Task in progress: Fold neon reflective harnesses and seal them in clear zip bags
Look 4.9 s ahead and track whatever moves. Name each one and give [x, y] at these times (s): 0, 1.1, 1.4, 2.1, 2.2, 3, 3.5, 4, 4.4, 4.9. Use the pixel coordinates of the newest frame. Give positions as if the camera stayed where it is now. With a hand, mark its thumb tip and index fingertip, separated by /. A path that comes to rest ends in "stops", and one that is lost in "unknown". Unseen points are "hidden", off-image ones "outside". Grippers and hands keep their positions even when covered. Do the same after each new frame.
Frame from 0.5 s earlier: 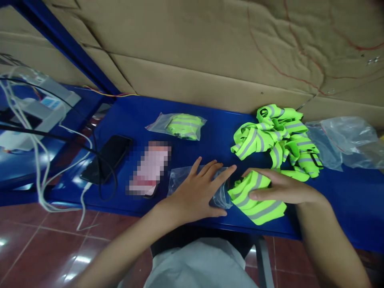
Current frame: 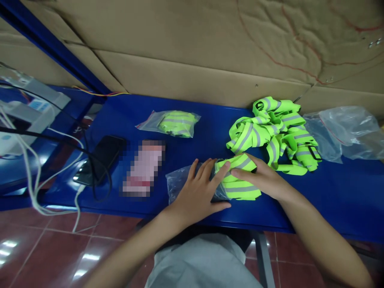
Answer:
folded neon reflective harness: [239, 178] [236, 180] [236, 174] [230, 168] [229, 167] [234, 171] [230, 177] [230, 170] [231, 170] [228, 161]
clear zip bag: [197, 184] [198, 182] [196, 184] [194, 180] [192, 179] [197, 171] [192, 169] [192, 165] [193, 162] [201, 152]
left hand: [228, 204]/[229, 163] [240, 206]/[225, 164] [242, 204]/[222, 160] [238, 183]/[219, 150] [237, 180]/[220, 147] [231, 183]/[233, 146] [225, 191]/[239, 150] [229, 190]/[225, 152] [226, 177]/[229, 150] [226, 170]/[231, 147]
right hand: [231, 171]/[228, 164] [227, 170]/[229, 160] [231, 160]/[234, 153] [236, 158]/[233, 154] [235, 160]/[233, 156] [234, 164]/[237, 152] [229, 168]/[234, 163] [232, 166]/[233, 154] [237, 170]/[235, 157] [236, 172]/[228, 165]

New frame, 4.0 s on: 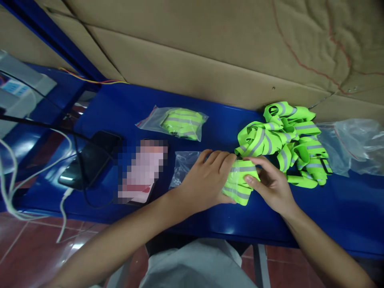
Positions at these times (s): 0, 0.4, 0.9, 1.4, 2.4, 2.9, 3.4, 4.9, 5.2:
folded neon reflective harness: [240, 181] [242, 181] [239, 172] [242, 177] [225, 162] [205, 151] [206, 149] [221, 208] [219, 213]
clear zip bag: [197, 170] [199, 168] [209, 159] [209, 164] [205, 152] [202, 154] [214, 163] [225, 197] [221, 203]
left hand: [236, 200]/[235, 159] [233, 186]/[240, 159] [236, 181]/[245, 157] [242, 185]/[244, 162] [216, 167]/[232, 150] [232, 171]/[238, 164] [226, 172]/[235, 165] [234, 168]/[232, 171] [227, 160]/[228, 172]
right hand: [244, 178]/[245, 163] [248, 182]/[248, 168] [246, 184]/[241, 178] [246, 185]/[243, 178] [243, 179]/[237, 165] [229, 190]/[219, 179] [223, 208]/[220, 181] [261, 183]/[261, 180] [253, 187]/[259, 185]

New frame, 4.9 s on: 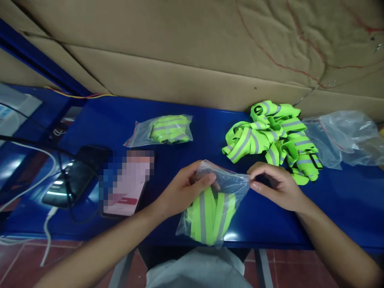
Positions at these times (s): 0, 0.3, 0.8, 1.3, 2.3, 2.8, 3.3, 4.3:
folded neon reflective harness: [209, 214] [207, 220] [210, 240] [206, 242] [205, 209] [209, 210] [214, 213] [218, 218]
clear zip bag: [212, 203] [209, 209] [212, 231] [211, 231] [207, 199] [210, 201] [216, 204] [219, 209]
left hand: [219, 172]/[219, 175] [211, 165]/[215, 176] [232, 201]/[232, 198] [231, 201]/[230, 200] [201, 158]/[212, 167] [204, 160]/[215, 169] [209, 163]/[220, 170] [214, 168]/[225, 172]
right hand: [249, 185]/[249, 182] [243, 189]/[248, 187] [236, 218]/[219, 190] [259, 178]/[244, 167] [245, 176]/[246, 178] [243, 175]/[245, 178] [243, 175]/[245, 179] [240, 180]/[241, 183]

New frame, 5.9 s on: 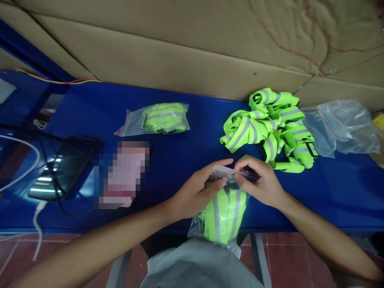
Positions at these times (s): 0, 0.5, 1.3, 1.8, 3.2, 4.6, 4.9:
folded neon reflective harness: [222, 214] [225, 221] [227, 227] [227, 228] [213, 190] [204, 105] [204, 105]
clear zip bag: [221, 207] [224, 214] [226, 221] [226, 222] [218, 182] [206, 104] [206, 104]
loose neon reflective harness: [244, 130] [244, 130] [244, 130] [244, 130] [244, 130] [250, 129] [254, 125]
left hand: [228, 181]/[232, 163] [230, 187]/[235, 164] [232, 194]/[237, 163] [232, 193]/[231, 157] [213, 168]/[212, 151] [245, 145]/[248, 116] [249, 136]/[252, 119]
right hand: [234, 176]/[236, 175] [234, 179]/[238, 181] [230, 184]/[234, 185] [230, 190]/[230, 192] [255, 166]/[248, 163] [239, 173]/[234, 171] [246, 161]/[243, 164]

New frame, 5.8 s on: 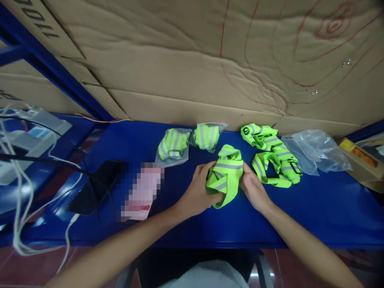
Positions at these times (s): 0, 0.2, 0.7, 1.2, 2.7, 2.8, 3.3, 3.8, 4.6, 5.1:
loose neon reflective harness: [226, 175] [221, 179] [210, 184] [213, 179] [225, 211] [222, 215] [233, 195] [236, 195] [238, 200] [237, 198]
left hand: [226, 196]/[218, 163] [228, 192]/[221, 168] [206, 165]/[204, 169] [208, 165]/[205, 159] [225, 193]/[221, 188] [227, 190]/[220, 189] [218, 169]/[218, 170] [221, 175]/[226, 168] [199, 196]/[189, 179] [231, 192]/[219, 165]
right hand: [244, 171]/[231, 158] [233, 190]/[224, 173] [231, 189]/[234, 189] [229, 186]/[226, 174] [273, 203]/[251, 165] [253, 221]/[245, 191] [248, 178]/[242, 177] [248, 185]/[235, 158] [252, 186]/[234, 169] [252, 183]/[229, 166]

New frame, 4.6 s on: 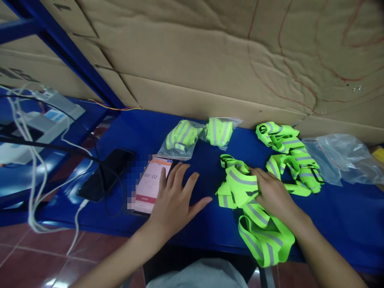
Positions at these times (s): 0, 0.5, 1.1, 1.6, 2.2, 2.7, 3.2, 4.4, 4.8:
loose neon reflective harness: [249, 204] [251, 203] [244, 186] [250, 181] [253, 183] [251, 183] [256, 179] [254, 172] [253, 173]
left hand: [207, 196]/[198, 177] [244, 195]/[232, 164] [213, 152]/[227, 170] [237, 178]/[236, 170] [241, 190]/[244, 175] [246, 200]/[238, 172] [234, 205]/[235, 173] [225, 184]/[226, 174] [226, 189]/[237, 172]
right hand: [264, 191]/[245, 169] [265, 188]/[243, 167] [271, 177]/[273, 158] [245, 190]/[240, 171] [247, 190]/[238, 181] [246, 184]/[253, 181] [245, 184]/[245, 184] [247, 181]/[248, 171] [250, 183]/[250, 170]

